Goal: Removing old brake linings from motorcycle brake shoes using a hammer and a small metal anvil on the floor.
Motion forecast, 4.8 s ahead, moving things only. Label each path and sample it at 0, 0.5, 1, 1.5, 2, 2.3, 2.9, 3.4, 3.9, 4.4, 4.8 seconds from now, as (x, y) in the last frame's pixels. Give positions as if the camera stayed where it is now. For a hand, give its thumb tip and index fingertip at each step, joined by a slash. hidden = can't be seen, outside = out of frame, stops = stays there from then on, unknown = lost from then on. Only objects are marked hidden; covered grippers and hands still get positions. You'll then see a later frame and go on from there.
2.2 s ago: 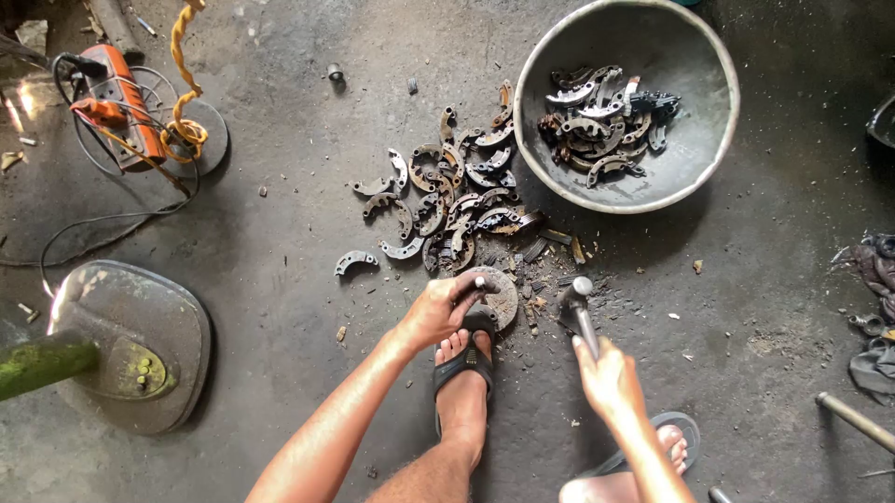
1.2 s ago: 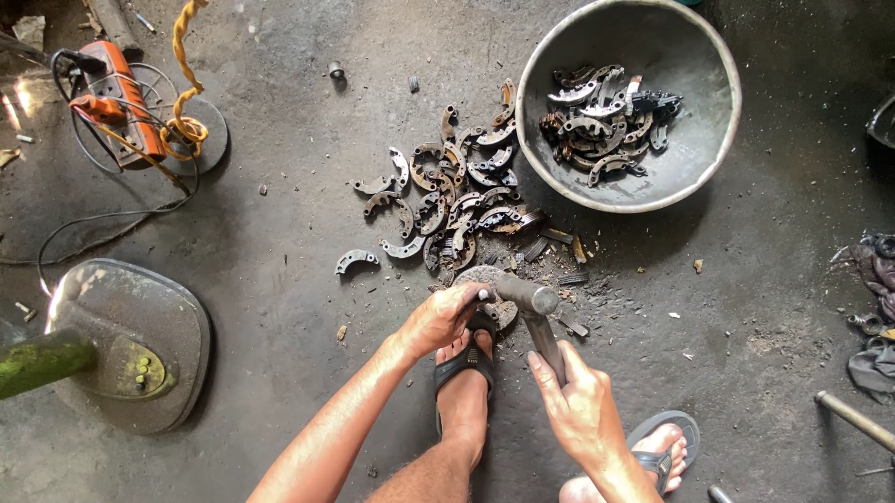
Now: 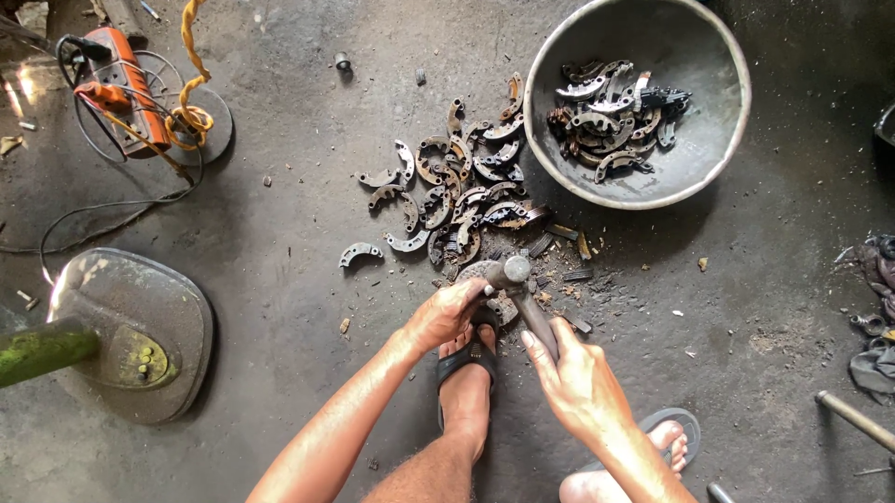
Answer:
metal hammer: (530, 309) (522, 316) (526, 302) (547, 314) (526, 319) (532, 312) (542, 315) (550, 333) stops
left hand: (476, 303)/(489, 284) (473, 306)/(491, 285) (473, 307)/(487, 291) (487, 305)/(499, 288) (482, 309)/(496, 293) (481, 306)/(500, 287) (484, 304)/(508, 282) (490, 307)/(507, 287) (487, 316)/(508, 292) (486, 303)/(505, 282) (488, 309)/(499, 297)
right hand: (528, 336)/(544, 341) (522, 343)/(537, 334) (524, 329)/(539, 336) (545, 340)/(558, 348) (528, 348)/(548, 353) (531, 340)/(548, 353) (540, 342)/(553, 346) (549, 361)/(561, 368) (543, 358)/(556, 359) (547, 355)/(558, 362) (545, 357)/(558, 366)

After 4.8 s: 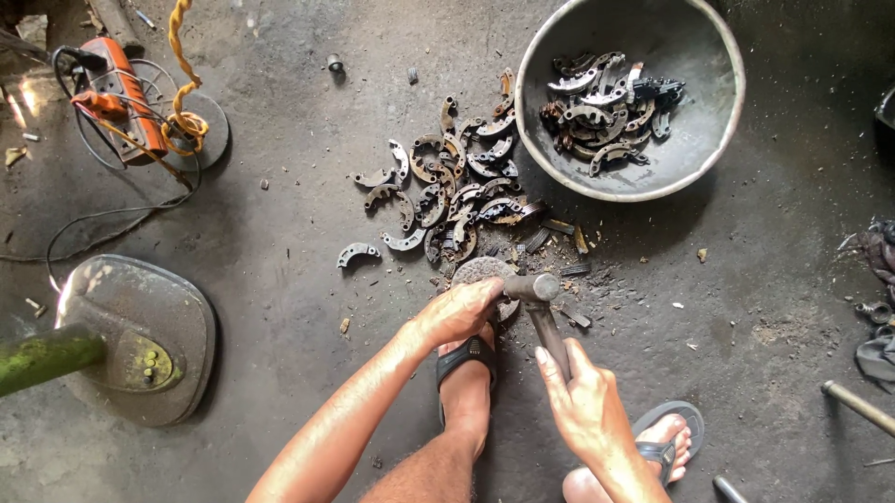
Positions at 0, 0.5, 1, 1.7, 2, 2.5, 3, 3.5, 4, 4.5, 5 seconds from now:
metal hammer: (545, 324) (539, 322) (536, 322) (556, 313) (555, 311) (558, 304) (561, 291) (577, 270) (546, 303) (533, 299) (518, 298)
dark curved brake shoe: (494, 299) (493, 303) (490, 301) (498, 284) (500, 286) (502, 285) (504, 282) (494, 281) (476, 288) (473, 292) (468, 290)
left hand: (488, 305)/(499, 293) (489, 311)/(509, 289) (487, 312)/(507, 288) (495, 294)/(508, 270) (496, 295)/(510, 270) (499, 295)/(510, 275) (508, 288)/(514, 275) (494, 282)/(507, 266) (487, 288)/(494, 270) (483, 293)/(488, 279) (474, 292)/(478, 277)
right hand: (542, 353)/(556, 362) (538, 349)/(554, 359) (536, 353)/(551, 357) (551, 339)/(560, 344) (551, 337)/(562, 346) (556, 329)/(566, 341) (560, 315)/(574, 333) (564, 295)/(564, 310) (544, 326)/(554, 333) (532, 325)/(546, 333) (522, 325)/(537, 321)

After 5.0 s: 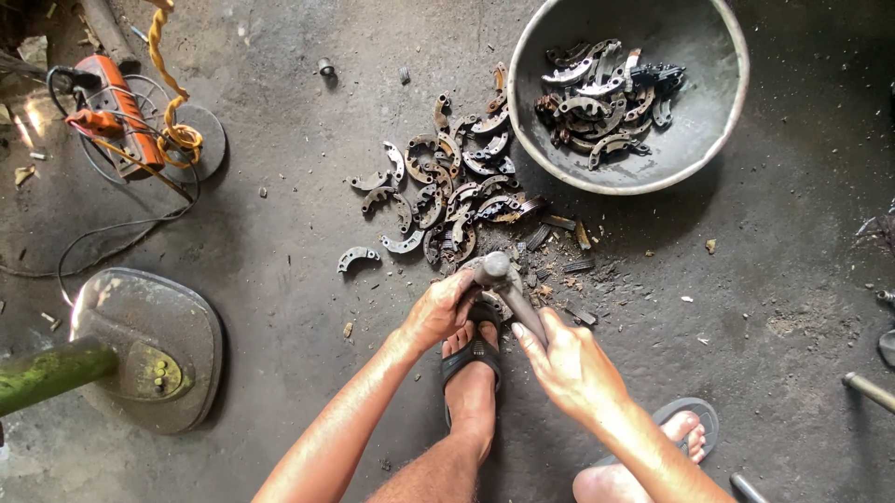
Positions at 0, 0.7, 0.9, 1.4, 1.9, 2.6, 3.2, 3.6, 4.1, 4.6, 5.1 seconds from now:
metal hammer: (516, 302) (502, 297) (504, 289) (493, 300) (486, 299) (490, 287) (476, 293) (477, 297) (535, 330) (530, 347) (536, 353)
dark curved brake shoe: (468, 292) (466, 295) (454, 293) (457, 301) (458, 301) (460, 293) (455, 299) (454, 306) (427, 287) (436, 278) (442, 284)
left hand: (474, 294)/(478, 279) (471, 300)/(480, 285) (459, 294)/(465, 274) (465, 297)/(472, 272) (467, 299)/(471, 281) (467, 294)/(467, 276) (462, 298)/(463, 283) (458, 305)/(461, 294) (437, 288)/(437, 280) (448, 280)/(449, 272) (450, 283)/(453, 275)
right hand: (519, 330)/(536, 325) (509, 324)/(532, 326) (506, 318)/(521, 313) (497, 326)/(519, 330) (493, 324)/(515, 325) (494, 313)/(512, 299) (477, 325)/(500, 308) (485, 323)/(510, 322) (538, 354)/(553, 360) (527, 367)/(534, 389) (533, 372)/(541, 393)

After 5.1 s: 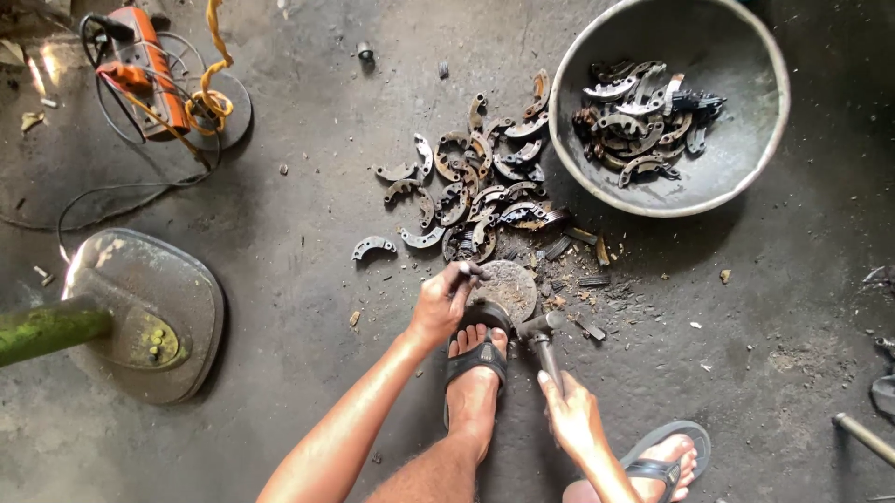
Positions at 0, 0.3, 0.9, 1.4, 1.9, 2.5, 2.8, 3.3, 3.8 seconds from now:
metal hammer: (547, 355) (555, 340) (548, 330) (538, 325) (519, 327) (507, 310) (523, 314) (503, 325) (503, 334)
dark curved brake shoe: (464, 278) (468, 299) (479, 303) (480, 306) (474, 307) (462, 303) (455, 302) (461, 314) (460, 314)
left hand: (472, 278)/(476, 271) (476, 299)/(485, 289) (481, 307)/(494, 289) (479, 311)/(493, 293) (481, 294)/(498, 299) (471, 301)/(479, 288) (463, 301)/(468, 287) (472, 314)/(485, 292) (459, 292)/(480, 308)
right hand: (544, 374)/(548, 395) (552, 363)/(559, 371) (545, 358)/(555, 365) (533, 352)/(545, 363) (519, 352)/(536, 353) (512, 339)/(532, 339) (525, 346)/(547, 351) (506, 354)/(522, 334) (511, 363)/(528, 349)

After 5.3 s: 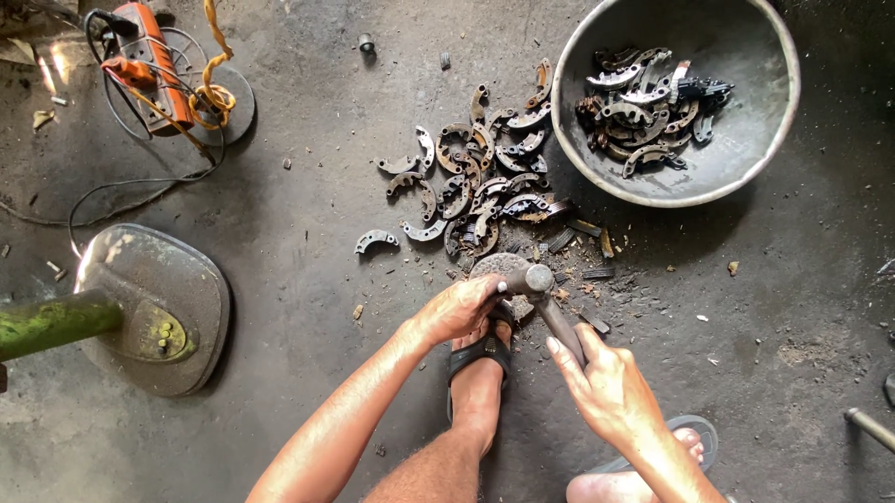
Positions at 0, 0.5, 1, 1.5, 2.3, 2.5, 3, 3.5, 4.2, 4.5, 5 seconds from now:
metal hammer: (551, 314) (550, 315) (536, 348) (537, 362) (534, 360) (559, 341) (540, 322) (550, 316) (549, 281) (545, 251) (531, 248)
dark curved brake shoe: (492, 298) (493, 298) (489, 313) (491, 318) (493, 308) (461, 274) (482, 270) (482, 259) (490, 266) (484, 263) (481, 274)
left hand: (491, 304)/(506, 284) (490, 304)/(502, 289) (491, 316)/(507, 294) (490, 317)/(508, 299) (487, 310)/(500, 292) (472, 275)/(478, 264) (493, 272)/(501, 255) (491, 265)/(497, 247) (498, 273)/(507, 246) (492, 269)/(499, 246) (488, 273)/(491, 263)
right hand: (553, 344)/(569, 340) (550, 345)/(566, 338) (538, 370)/(556, 359) (539, 385)/(557, 372) (537, 387)/(552, 378) (556, 364)/(569, 367) (537, 345)/(548, 354) (549, 340)/(558, 352) (550, 305)/(562, 319) (549, 272)/(557, 272) (541, 273)/(553, 274)

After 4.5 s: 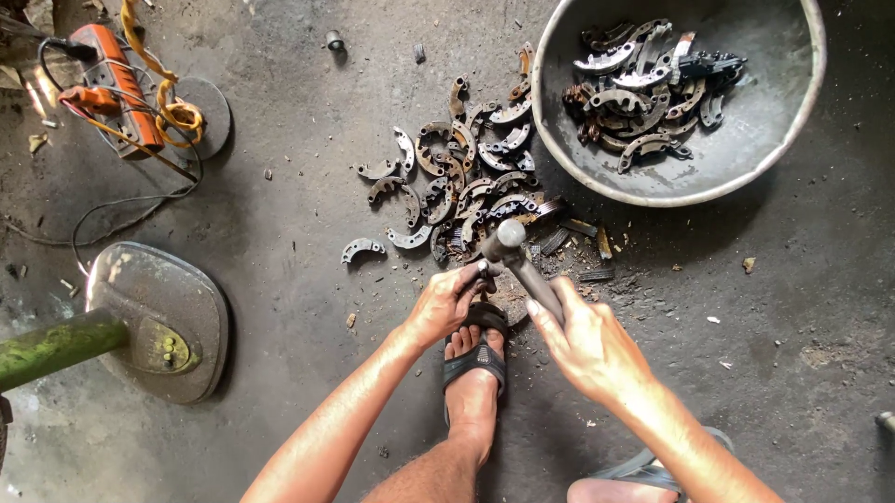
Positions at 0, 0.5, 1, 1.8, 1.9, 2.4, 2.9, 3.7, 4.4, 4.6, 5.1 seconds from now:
metal hammer: (530, 277) (515, 274) (525, 247) (535, 288) (533, 289) (530, 307) (526, 349) (563, 360) (530, 274) (539, 274) (551, 264)
dark curved brake shoe: (473, 281) (473, 289) (471, 291) (485, 300) (486, 300) (488, 307) (482, 325) (488, 303) (485, 293) (488, 287) (485, 298)
left hand: (481, 286)/(488, 262) (480, 288)/(483, 277) (480, 294)/(483, 277) (490, 304)/(493, 285) (487, 304)/(494, 285) (487, 316)/(493, 296) (493, 337)/(503, 302) (492, 307)/(502, 288) (494, 299)/(499, 280) (495, 295)/(501, 278) (489, 302)/(496, 286)
right hand: (533, 304)/(546, 298) (524, 305)/(540, 302) (527, 282)/(545, 283) (537, 322)/(557, 329) (535, 324)/(557, 327) (532, 342)/(551, 334) (530, 383)/(549, 364) (558, 392)/(570, 386) (537, 311)/(563, 323) (536, 306)/(551, 306) (549, 301)/(571, 315)

